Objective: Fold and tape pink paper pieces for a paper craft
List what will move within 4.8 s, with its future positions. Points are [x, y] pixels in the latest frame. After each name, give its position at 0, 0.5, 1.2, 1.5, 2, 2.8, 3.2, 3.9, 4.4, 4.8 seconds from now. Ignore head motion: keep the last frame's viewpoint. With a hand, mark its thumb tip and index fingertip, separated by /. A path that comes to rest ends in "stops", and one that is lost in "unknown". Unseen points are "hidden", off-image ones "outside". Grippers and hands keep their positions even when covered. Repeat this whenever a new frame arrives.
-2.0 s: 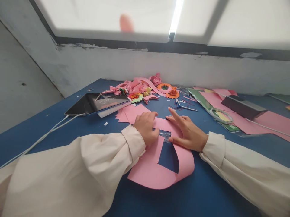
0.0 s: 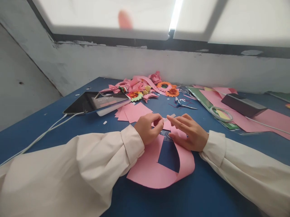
left hand: [163, 121]/[163, 127] [162, 123]/[161, 129] [166, 126]/[165, 134] [168, 125]/[166, 125] [169, 125]/[164, 129] [169, 126]/[165, 130] [168, 124]/[165, 129] [170, 126]/[166, 131] [165, 126]/[164, 129] [164, 128]/[163, 130]
right hand: [172, 134]/[167, 117] [175, 130]/[172, 131] [172, 129]/[169, 130] [173, 130]/[169, 129] [174, 129]/[170, 130] [174, 128]/[170, 131] [175, 129]/[170, 129] [175, 126]/[171, 126] [172, 131]/[164, 127] [171, 130]/[167, 128]

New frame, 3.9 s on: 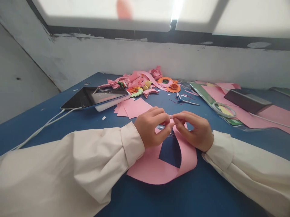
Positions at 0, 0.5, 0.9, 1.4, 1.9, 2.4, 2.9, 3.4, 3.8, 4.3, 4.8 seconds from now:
white tape backing strip: hidden hidden hidden [166, 117] [167, 117] [166, 117] [163, 116] [152, 112] hidden hidden hidden
white tape backing strip: hidden hidden hidden hidden hidden hidden hidden hidden hidden [166, 129] [129, 144]
left hand: [171, 121]/[167, 126] [165, 121]/[165, 125] [165, 123]/[163, 125] [167, 119]/[158, 120] [164, 120]/[157, 120] [161, 119]/[156, 118] [159, 117]/[154, 116] [152, 106]/[151, 104] [168, 133]/[172, 131] [160, 128]/[165, 131] [158, 125]/[162, 131]
right hand: [176, 121]/[172, 121] [172, 127]/[165, 123] [171, 125]/[167, 123] [175, 123]/[170, 121] [173, 121]/[176, 123] [176, 120]/[179, 124] [177, 120]/[180, 124] [174, 128]/[176, 130] [173, 134]/[172, 133] [173, 131]/[173, 131] [172, 130]/[173, 131]

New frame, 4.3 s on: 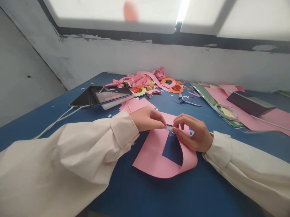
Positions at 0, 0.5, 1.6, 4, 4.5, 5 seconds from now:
large pink paper cut-out strip: [169, 166] [169, 167] [168, 164] [161, 155] [162, 152] [161, 150]
white tape backing strip: [169, 128] [132, 141] stops
left hand: [163, 126]/[167, 130] [161, 123]/[164, 129] [168, 137]/[154, 139] unknown
right hand: [175, 129]/[175, 129] [174, 129]/[175, 129] [163, 128]/[165, 132] [163, 125]/[167, 127] [165, 122]/[161, 120] [167, 120]/[163, 116]

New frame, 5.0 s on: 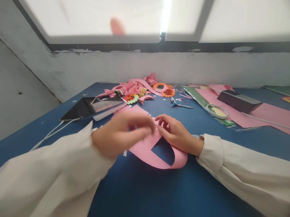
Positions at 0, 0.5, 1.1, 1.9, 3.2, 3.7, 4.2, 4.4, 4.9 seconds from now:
large pink paper cut-out strip: [155, 159] [155, 155] [159, 155] [158, 151] [158, 155] [162, 159] [160, 158] [157, 152] [158, 152]
right hand: [159, 127]/[155, 123] [160, 119]/[157, 119] [163, 122]/[167, 107] [171, 126]/[172, 120] [166, 146]/[154, 135] [164, 152]/[152, 139] [161, 148]/[150, 138] [162, 140]/[151, 123] [155, 133]/[155, 129]

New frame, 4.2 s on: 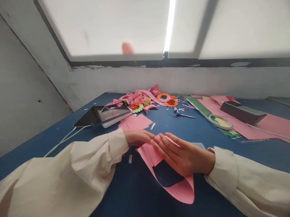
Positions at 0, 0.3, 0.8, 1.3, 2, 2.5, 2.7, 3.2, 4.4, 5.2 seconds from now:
large pink paper cut-out strip: [164, 165] [161, 159] [163, 160] [161, 154] [159, 149] [197, 121] [210, 111] stops
clear plastic stencil ruler: [193, 146] [193, 146] [193, 146] [193, 146] [193, 146] [193, 146] [193, 146] [170, 139] [195, 129] [195, 129]
stack of pink paper squares: [138, 122] [138, 122] [138, 122] [138, 122] [138, 122] [138, 122] [138, 122] [139, 122] [167, 136] [174, 133]
left hand: [158, 142]/[160, 144] [157, 148]/[158, 150] [159, 147]/[156, 150] [157, 142]/[156, 143] [150, 134]/[148, 135] [148, 146]/[150, 134] [149, 145]/[148, 140] [133, 132]/[130, 127] [165, 133]/[166, 129] [137, 128]/[135, 123]
right hand: [166, 156]/[155, 146] [166, 148]/[156, 131] [159, 140]/[160, 137] [163, 133]/[160, 125] [167, 129]/[161, 129] unknown

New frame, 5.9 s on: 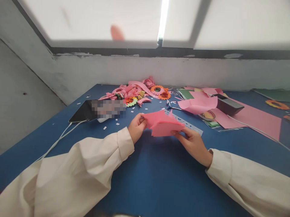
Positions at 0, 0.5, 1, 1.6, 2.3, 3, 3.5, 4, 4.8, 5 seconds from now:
stack of pink paper squares: [166, 126] [163, 141] [166, 128] [167, 129] [164, 127] stops
single pink paper square: [152, 118] [156, 124] [159, 120] [144, 119] [158, 142] [159, 141] [160, 136] [160, 136] [158, 140] [160, 140]
left hand: [153, 118]/[154, 117] [151, 118]/[152, 117] [157, 124]/[160, 123] [144, 115]/[144, 115] [158, 133]/[158, 137] [156, 134]/[157, 139] [161, 144]/[160, 142] [154, 141]/[157, 146] [164, 155]/[164, 151] [158, 151]/[163, 149]
right hand: [173, 132]/[168, 129] [173, 143]/[168, 142] [173, 129]/[171, 129] [172, 131]/[173, 127] [170, 151]/[167, 151] [176, 164]/[164, 159] [167, 145]/[164, 145] [170, 144]/[166, 138] [172, 144]/[175, 152] [174, 145]/[177, 154]

